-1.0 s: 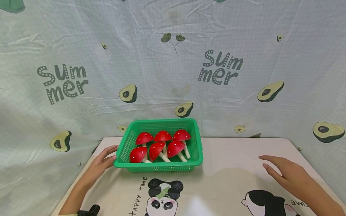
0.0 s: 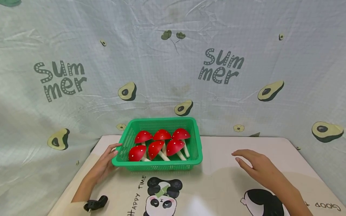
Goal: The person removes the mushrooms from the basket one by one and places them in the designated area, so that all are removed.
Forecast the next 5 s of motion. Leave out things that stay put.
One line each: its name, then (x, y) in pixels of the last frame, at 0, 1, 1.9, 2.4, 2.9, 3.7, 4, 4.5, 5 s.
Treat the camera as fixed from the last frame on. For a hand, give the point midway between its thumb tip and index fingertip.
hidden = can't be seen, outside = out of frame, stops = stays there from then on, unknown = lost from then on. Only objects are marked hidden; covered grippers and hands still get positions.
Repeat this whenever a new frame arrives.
right hand: (232, 158) (204, 150) (189, 147) (190, 143) (188, 135) (175, 132) (172, 133) (167, 138) (170, 143)

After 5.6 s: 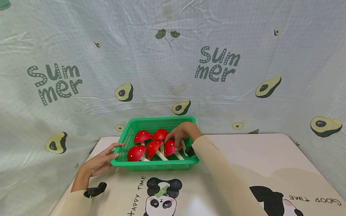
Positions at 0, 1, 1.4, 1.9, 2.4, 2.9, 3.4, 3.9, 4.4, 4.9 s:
red-capped toy mushroom: (174, 149) (174, 146) (177, 142) (180, 136) (186, 134) (187, 133) (197, 130) (208, 138) (210, 139) (214, 140)
right hand: (168, 148) (168, 146) (170, 142) (172, 135) (179, 130) (179, 129) (193, 124) (203, 132) (206, 134) (209, 135)

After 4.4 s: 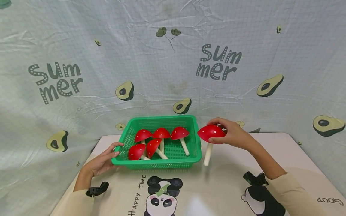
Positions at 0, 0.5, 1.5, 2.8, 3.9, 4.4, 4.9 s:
red-capped toy mushroom: (211, 138) (214, 139) (219, 140) (222, 139) (214, 138) stops
right hand: (207, 133) (209, 134) (214, 136) (218, 135) (210, 133) stops

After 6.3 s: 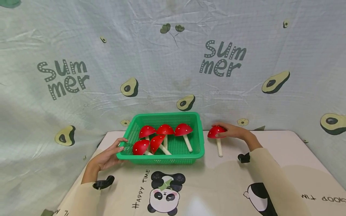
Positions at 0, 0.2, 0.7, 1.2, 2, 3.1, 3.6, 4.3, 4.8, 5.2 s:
right hand: (212, 131) (212, 129) (214, 124) (212, 125) (204, 129) (178, 127) (165, 131) (159, 131) (156, 131) (153, 133)

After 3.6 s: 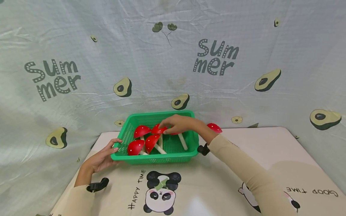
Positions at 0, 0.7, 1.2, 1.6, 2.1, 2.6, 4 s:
red-capped toy mushroom: (154, 144) (154, 144) (154, 144) (154, 144) (154, 144) (154, 144) (159, 131)
right hand: (160, 131) (154, 131) (150, 131) (148, 133) (145, 138) (145, 143) (151, 130)

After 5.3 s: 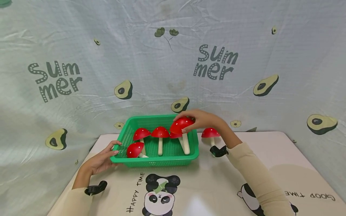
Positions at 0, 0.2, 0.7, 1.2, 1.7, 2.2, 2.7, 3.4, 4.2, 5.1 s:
red-capped toy mushroom: (183, 130) (189, 129) (196, 128) (207, 132) (222, 145) (230, 147) (233, 146) (237, 141) (234, 135) (232, 136)
right hand: (176, 126) (182, 125) (192, 124) (203, 129) (215, 141) (225, 143) (227, 141) (231, 136) (228, 130) (225, 132)

